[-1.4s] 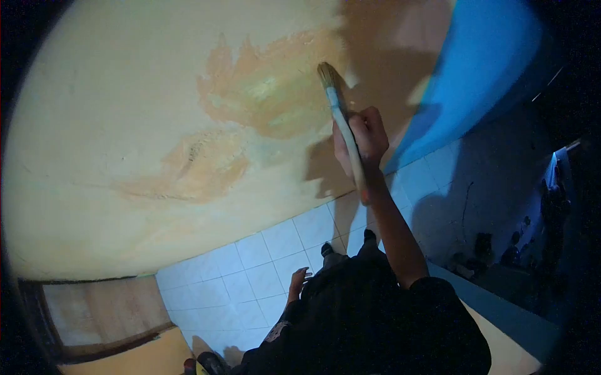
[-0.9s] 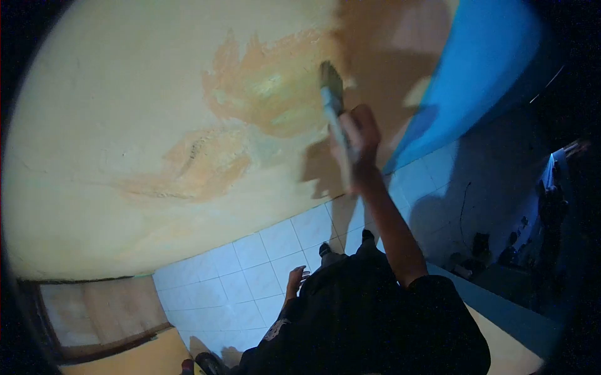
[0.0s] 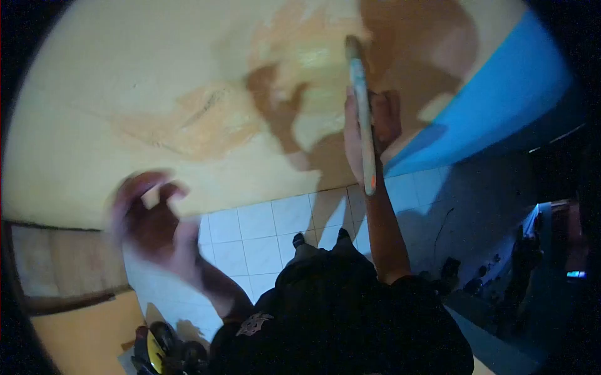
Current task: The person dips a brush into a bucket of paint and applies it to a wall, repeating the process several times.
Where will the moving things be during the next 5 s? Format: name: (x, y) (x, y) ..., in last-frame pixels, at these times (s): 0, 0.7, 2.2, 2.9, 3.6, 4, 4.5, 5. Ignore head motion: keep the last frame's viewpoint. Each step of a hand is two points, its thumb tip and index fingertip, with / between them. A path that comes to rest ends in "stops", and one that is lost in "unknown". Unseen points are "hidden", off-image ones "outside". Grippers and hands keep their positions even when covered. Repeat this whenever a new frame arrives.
wooden-handled paintbrush: (362, 101) (322, 124) (367, 191) (361, 197) (304, 193) (309, 195) (349, 193) (342, 158)
right hand: (344, 110)/(355, 110) (316, 119)/(325, 124) (359, 194)/(362, 192) (362, 212)/(368, 196) (393, 216)/(391, 217) (374, 222)/(375, 208) (345, 205)/(349, 194) (350, 154)/(344, 138)

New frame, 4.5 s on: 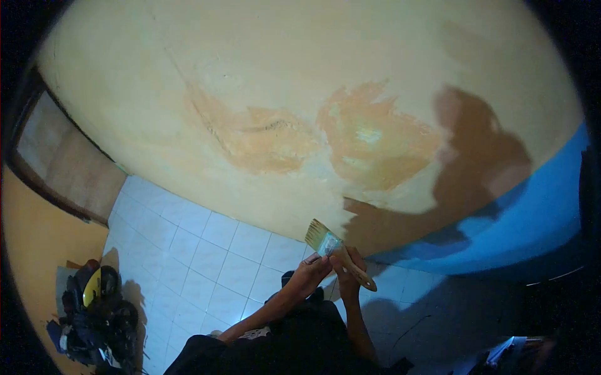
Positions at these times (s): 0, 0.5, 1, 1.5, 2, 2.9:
wooden-handled paintbrush: (340, 252) (347, 219) (408, 170) (423, 167) (409, 167) (267, 204)
left hand: (325, 258)/(333, 254) (304, 254)/(308, 246) (240, 280)/(244, 277) (256, 246)/(258, 247) (246, 260)/(248, 262) (235, 273)/(237, 275)
right hand: (332, 259)/(340, 252) (354, 219)/(355, 204) (414, 182)/(422, 154) (410, 161)/(418, 155) (398, 157)/(407, 161) (268, 208)/(272, 204)

